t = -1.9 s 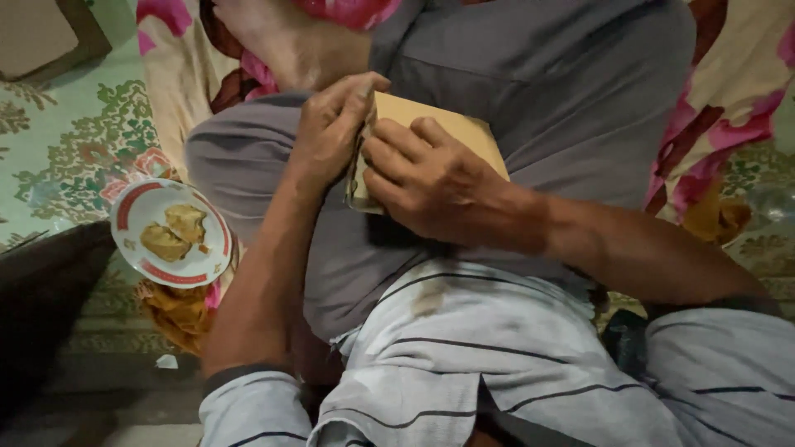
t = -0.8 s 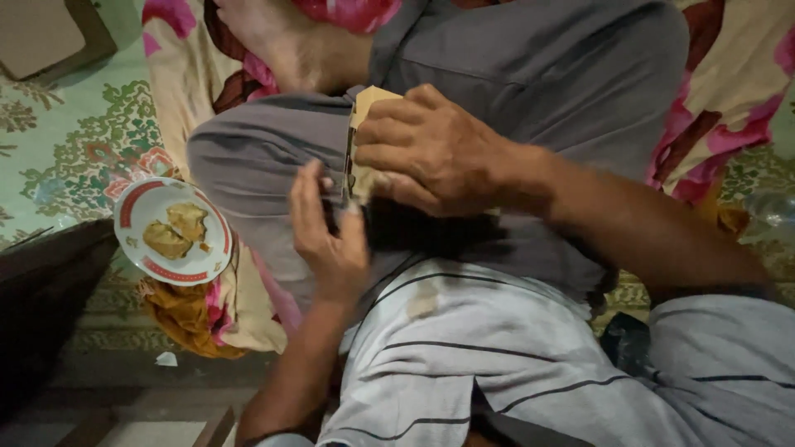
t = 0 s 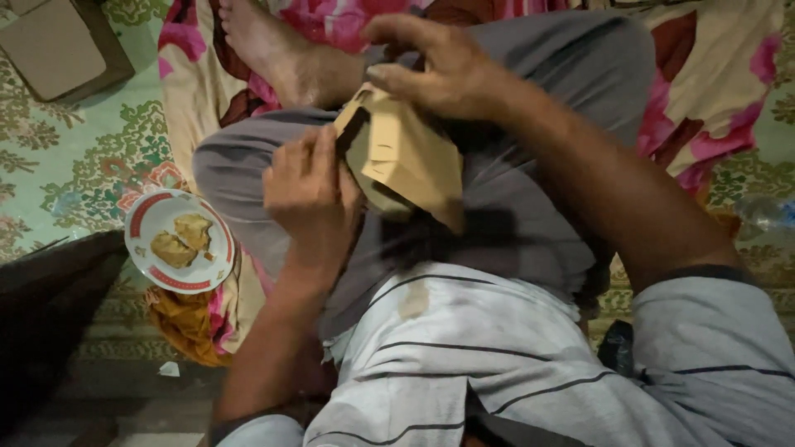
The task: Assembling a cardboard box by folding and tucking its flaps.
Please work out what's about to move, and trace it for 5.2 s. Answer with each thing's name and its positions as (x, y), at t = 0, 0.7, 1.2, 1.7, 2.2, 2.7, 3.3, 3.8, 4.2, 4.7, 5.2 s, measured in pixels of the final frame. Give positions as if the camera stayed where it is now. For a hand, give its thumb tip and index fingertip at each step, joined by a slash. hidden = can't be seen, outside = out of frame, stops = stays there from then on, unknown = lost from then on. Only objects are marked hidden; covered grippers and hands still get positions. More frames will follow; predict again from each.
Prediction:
brown cardboard box: (402, 155) (519, 135) (504, 130) (442, 130) (432, 136) (431, 144) (428, 146) (431, 154) (435, 157) (436, 147) (435, 114)
left hand: (330, 156)/(330, 128) (447, 49)/outside (397, 151)/(384, 119) (362, 144)/(362, 119) (357, 149)/(362, 133) (364, 143)/(363, 133) (326, 151)/(340, 136) (353, 212)/(349, 196) (364, 226)/(375, 203) (353, 216)/(375, 197) (375, 175)/(380, 170)
right hand: (377, 76)/(366, 42) (552, 53)/(534, 40) (578, 75)/(571, 61) (510, 72)/(488, 52) (472, 60)/outside (362, 74)/(359, 73) (349, 102)/(352, 97) (355, 116)/(362, 112) (364, 137)/(361, 128) (366, 138)/(367, 135) unknown

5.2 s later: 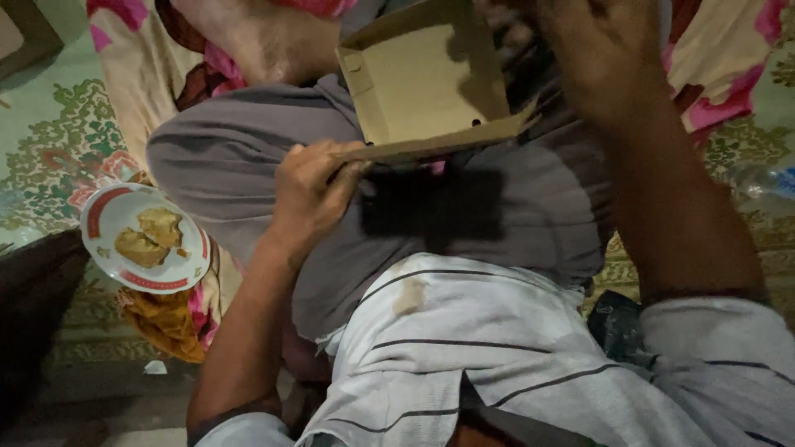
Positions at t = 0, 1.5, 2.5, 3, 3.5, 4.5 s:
brown cardboard box: (429, 89) (407, 89) (440, 73) (448, 56) (420, 77) (410, 110)
left hand: (364, 161)/(369, 156) (387, 160)/(371, 150) (381, 144)/(374, 122) (360, 141)/(354, 98) (323, 92)/(340, 65) (337, 86)/(348, 90)

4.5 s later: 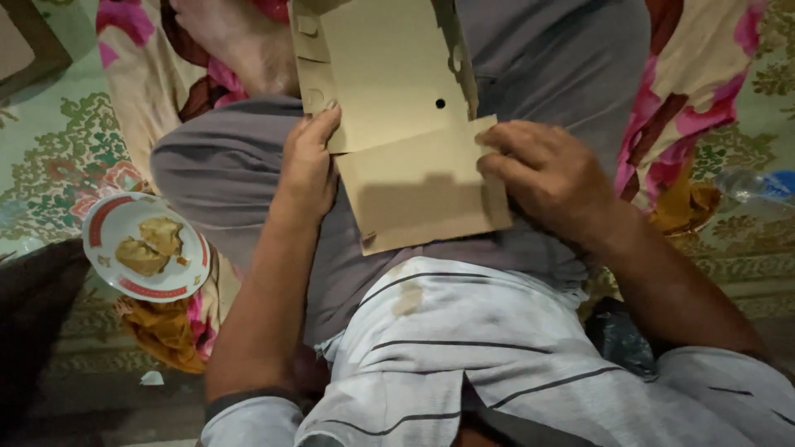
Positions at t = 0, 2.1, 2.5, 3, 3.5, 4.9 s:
brown cardboard box: (404, 122) (404, 63) (377, 68) (393, 101) (412, 89) (439, 98)
left hand: (334, 100)/(344, 103) (354, 86)/(359, 99) (335, 82)/(348, 74) (370, 111)/(380, 113) (384, 126)/(385, 113) (447, 177)/(436, 180)

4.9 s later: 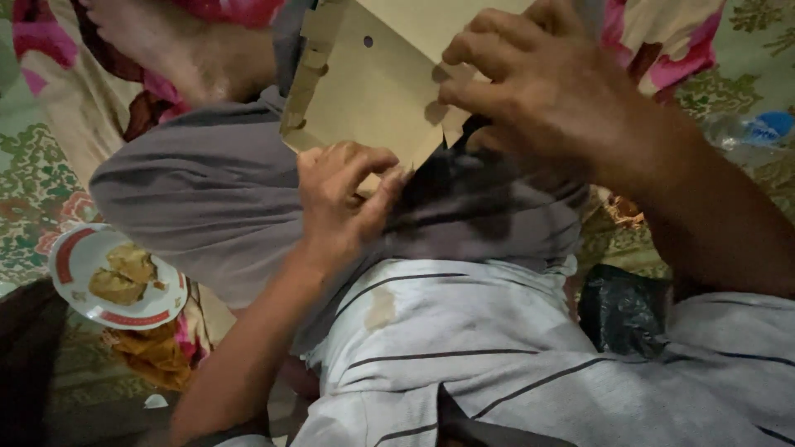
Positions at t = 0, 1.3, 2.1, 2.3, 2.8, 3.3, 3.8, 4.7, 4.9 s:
brown cardboard box: (385, 84) (372, 67) (293, 66) (273, 89) (289, 101) (292, 105) (290, 99) (295, 127) (299, 124)
left hand: (406, 169)/(396, 173) (389, 147)/(379, 159) (306, 98)/(314, 106) (304, 108)/(320, 118) (320, 110)/(333, 87) (331, 132)/(324, 96) (323, 97)/(314, 87) (350, 108)/(352, 130) (353, 108)/(355, 130)
right hand: (474, 139)/(441, 92) (385, 129)/(336, 106) (392, 71)/(392, 35) (344, 114)/(333, 64) (356, 114)/(341, 63) (356, 115)/(341, 77) (345, 126)/(371, 110) (374, 107)/(385, 97) (377, 101)/(387, 92)

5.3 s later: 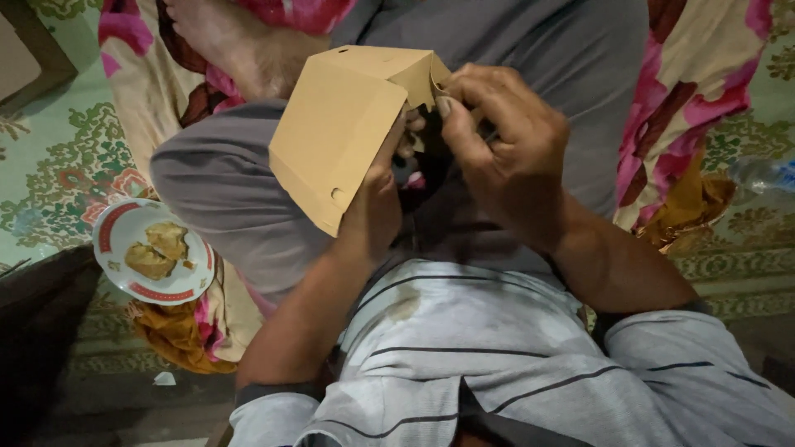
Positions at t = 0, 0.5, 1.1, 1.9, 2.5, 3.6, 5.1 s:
brown cardboard box: (352, 124) (344, 134) (282, 124) (300, 163) (305, 149) (315, 151) (320, 152)
left hand: (406, 147)/(410, 112) (365, 163)/(370, 158) (243, 168)/(323, 195) (300, 150)/(323, 123) (404, 190)/(384, 164) (392, 156)/(380, 135) (388, 180)/(396, 164)
right hand: (450, 97)/(443, 98) (449, 101)/(448, 102) (409, 161)/(424, 159) (397, 177)/(404, 167) (410, 162)/(411, 155) (428, 146)/(425, 142) (416, 150)/(413, 144)

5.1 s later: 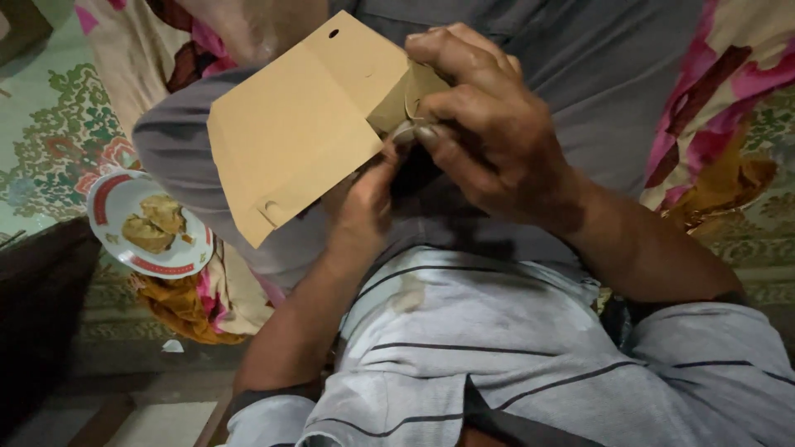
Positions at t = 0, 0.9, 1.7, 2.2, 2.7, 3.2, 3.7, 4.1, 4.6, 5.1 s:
brown cardboard box: (317, 122) (312, 121) (302, 95) (319, 111) (323, 111) (322, 109) (324, 108) (333, 116) stops
left hand: (394, 153)/(403, 135) (388, 141)/(384, 144) (338, 113)/(331, 97) (375, 122)/(374, 115) (385, 125)/(390, 119) (383, 121)/(389, 114) (388, 117)/(386, 113) (397, 123)/(392, 112) (399, 124)/(393, 103) (405, 124)/(410, 128)
right hand: (425, 125)/(422, 116) (406, 128)/(406, 118) (404, 122)/(408, 116) (422, 99)/(431, 101) (427, 90)/(445, 104) (427, 89)/(445, 107) (428, 88)/(447, 108) (440, 86)/(453, 100) (443, 98)/(445, 103) (428, 108)/(443, 106)

